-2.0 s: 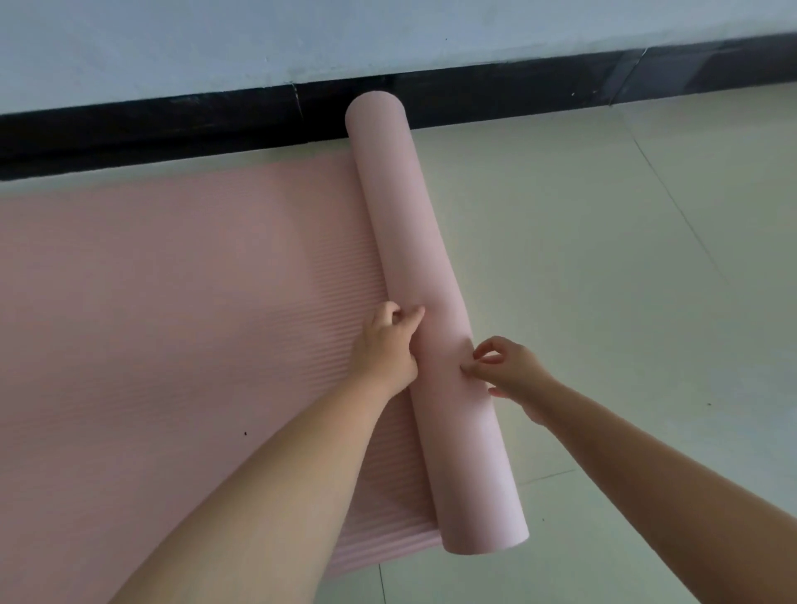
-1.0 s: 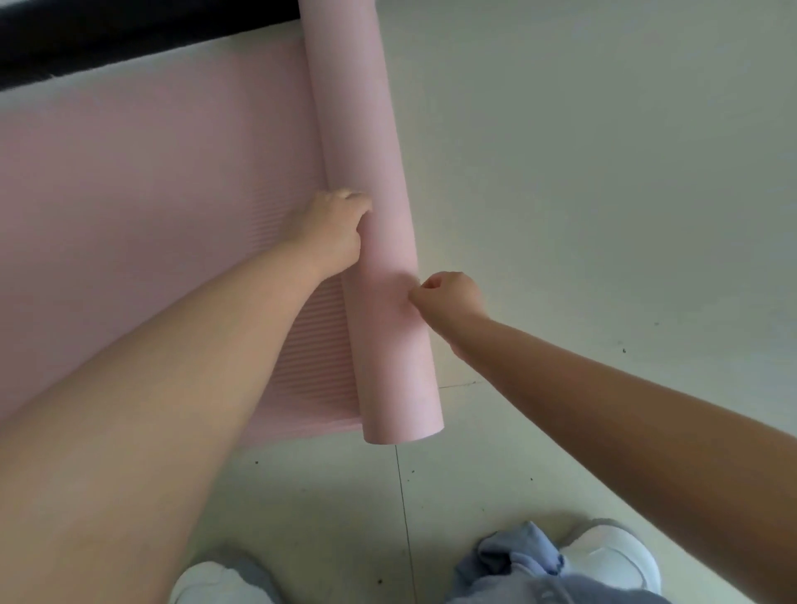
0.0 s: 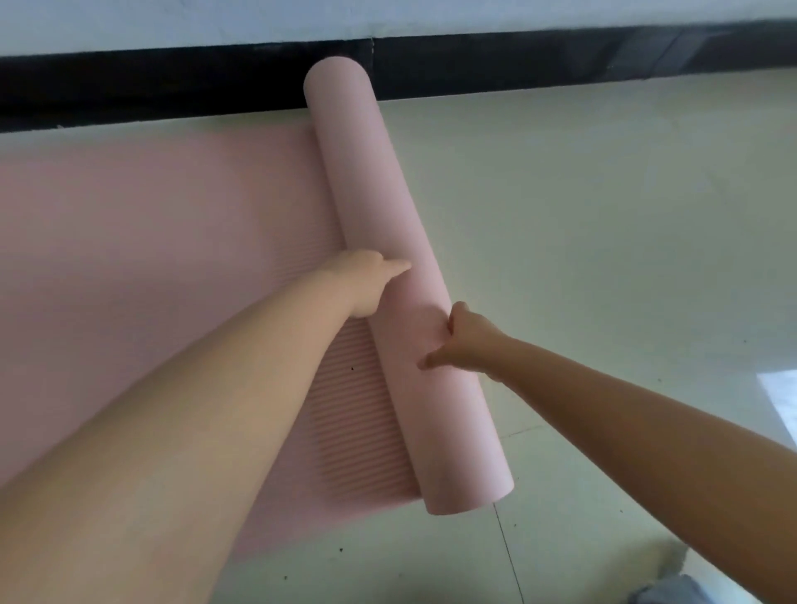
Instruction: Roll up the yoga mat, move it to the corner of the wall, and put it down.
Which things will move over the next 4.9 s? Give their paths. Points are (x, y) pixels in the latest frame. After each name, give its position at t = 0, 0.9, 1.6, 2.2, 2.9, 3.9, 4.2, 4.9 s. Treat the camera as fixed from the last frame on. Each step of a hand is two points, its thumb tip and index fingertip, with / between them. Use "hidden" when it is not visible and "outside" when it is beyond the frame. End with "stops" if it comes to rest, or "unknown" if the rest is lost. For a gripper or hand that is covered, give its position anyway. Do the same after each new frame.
pink yoga mat: (401, 289) (322, 321) (230, 335) (160, 374) (118, 381) outside outside outside
left hand: (366, 281)/(404, 252) (288, 288)/(338, 274) (173, 317)/(222, 293) (160, 347)/(124, 321) (62, 370)/(126, 307) (1, 391)/outside outside outside
right hand: (416, 363)/(445, 321) (376, 371)/(384, 348) (286, 379)/(283, 370) (220, 410)/(230, 374) (184, 448)/(179, 436) (4, 488)/(73, 426) outside/(50, 422) outside

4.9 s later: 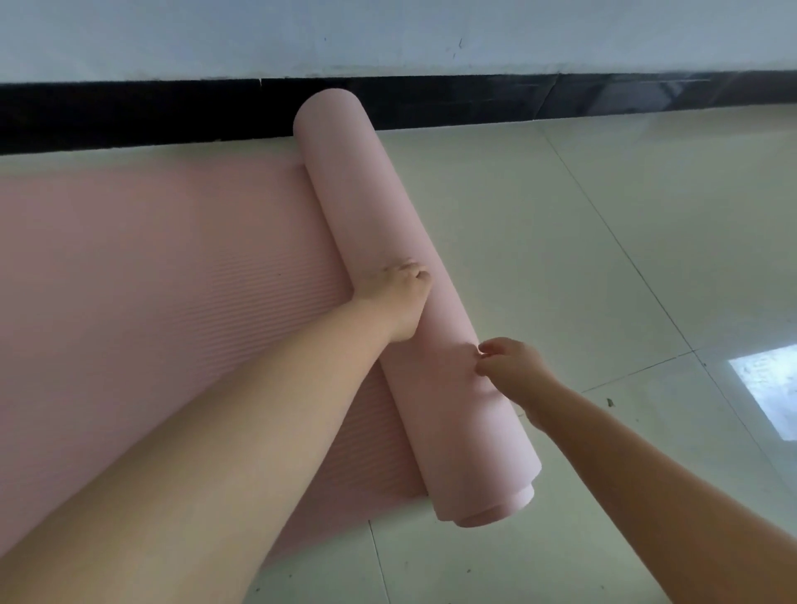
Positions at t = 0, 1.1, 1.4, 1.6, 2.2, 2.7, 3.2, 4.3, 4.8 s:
pink yoga mat: (430, 318) (295, 347) (268, 363) (253, 375) (133, 408) (53, 444) outside outside outside
left hand: (401, 295)/(421, 269) (243, 328)/(270, 283) (254, 336)/(227, 303) (247, 350)/(204, 302) (134, 351)/(173, 310) (42, 424)/(78, 350) outside/(1, 371) outside outside
right hand: (482, 370)/(473, 356) (355, 381)/(331, 355) (334, 408)/(341, 412) (310, 412)/(301, 406) (167, 466)/(195, 432) (37, 558)/(168, 499) (31, 535)/outside outside outside

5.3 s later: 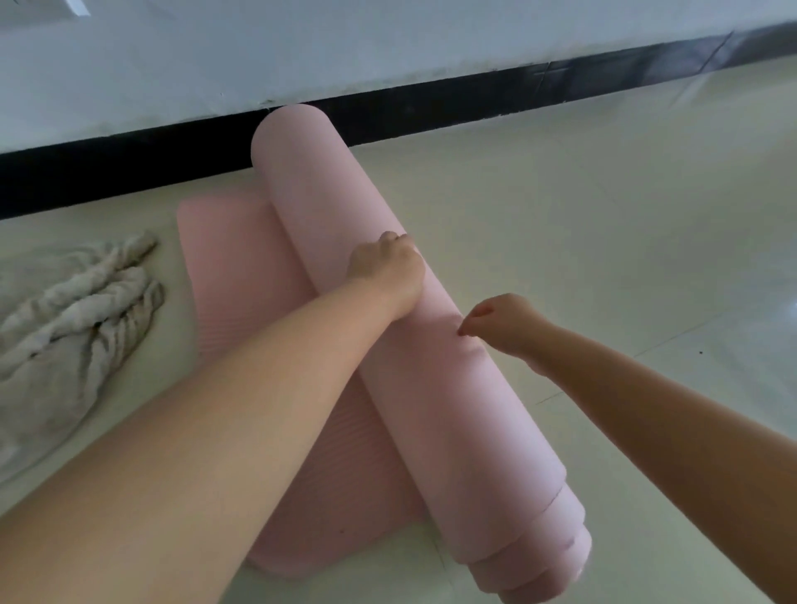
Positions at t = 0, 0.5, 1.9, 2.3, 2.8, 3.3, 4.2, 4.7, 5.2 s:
pink yoga mat: (411, 342) (326, 363) (313, 312) (309, 303) (313, 157) outside outside outside hidden
left hand: (403, 266)/(395, 248) (309, 294)/(294, 289) (228, 252)/(225, 275) (234, 219)/(204, 240) outside outside unknown
right hand: (460, 327)/(458, 331) (396, 370)/(388, 378) (288, 207)/(328, 216) (275, 196)/(306, 216) outside outside outside outside unknown

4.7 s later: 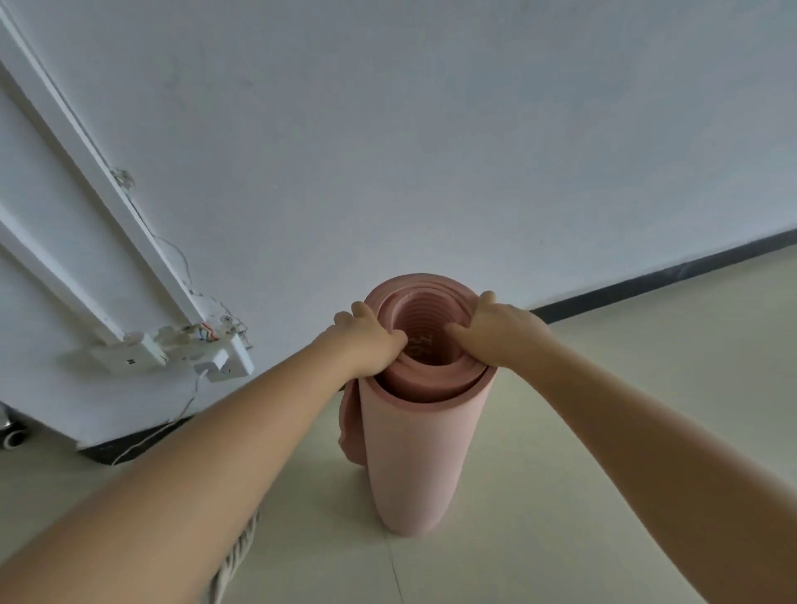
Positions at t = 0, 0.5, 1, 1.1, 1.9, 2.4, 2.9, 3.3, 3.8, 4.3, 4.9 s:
pink yoga mat: (421, 417) outside hidden hidden hidden hidden outside outside outside outside outside
left hand: (392, 328)/(354, 308) (408, 569)/(379, 507) outside unknown
right hand: (447, 321)/(478, 312) (554, 562)/(573, 521) outside unknown

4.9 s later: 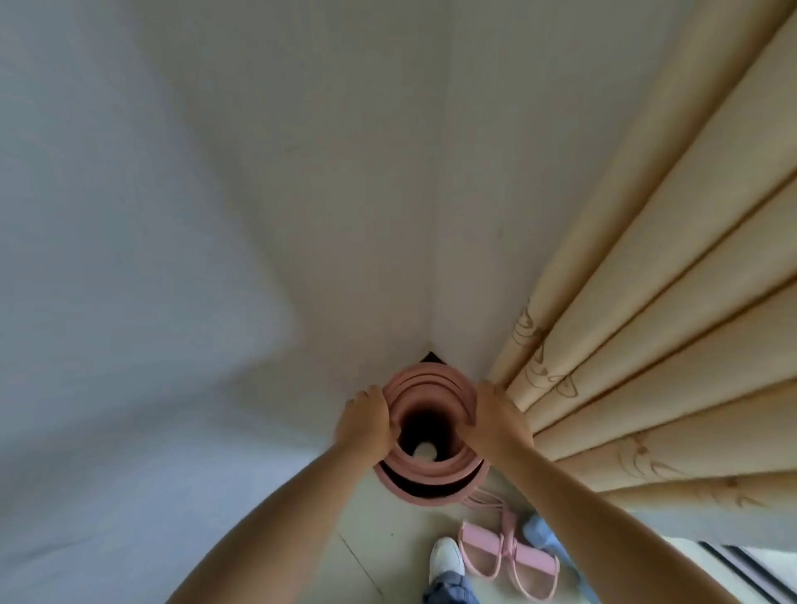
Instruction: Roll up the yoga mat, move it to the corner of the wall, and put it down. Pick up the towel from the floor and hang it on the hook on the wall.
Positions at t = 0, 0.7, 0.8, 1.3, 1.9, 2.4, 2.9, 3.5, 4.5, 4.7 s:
pink yoga mat: (430, 433) (429, 360) (433, 362) (429, 368) (434, 603) hidden hidden hidden hidden hidden
left hand: (394, 413)/(377, 396) (405, 354)/(394, 340) (408, 356)/(396, 341) (402, 386)/(382, 372) outside unknown
right hand: (455, 417)/(472, 393) (449, 356)/(465, 345) (451, 362)/(467, 353) (452, 375)/(452, 347) outside unknown

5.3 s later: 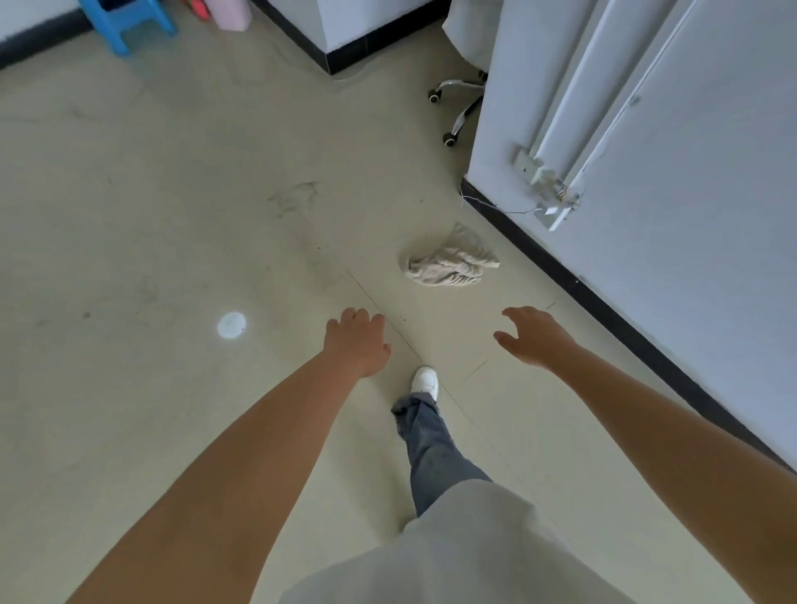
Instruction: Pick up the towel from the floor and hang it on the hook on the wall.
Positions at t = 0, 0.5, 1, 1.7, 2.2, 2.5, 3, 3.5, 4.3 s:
beige towel: (452, 262) (452, 262) (452, 262) (446, 262) (443, 248) (456, 219) (505, 177) (569, 227) outside
left hand: (387, 338)/(373, 320) (391, 171)/(384, 170) (394, 188)/(387, 193) (407, 263)/(402, 266) (423, 235)/(422, 239) (448, 186)/(448, 193) (533, 102)/(539, 113) (765, 129)/outside unknown
right hand: (495, 334)/(503, 311) (453, 202)/(464, 204) (440, 214)/(440, 217) (446, 258)/(449, 251) (454, 259)/(452, 261) (473, 220)/(474, 222) (506, 204)/(505, 204) (591, 297)/(616, 283) unknown

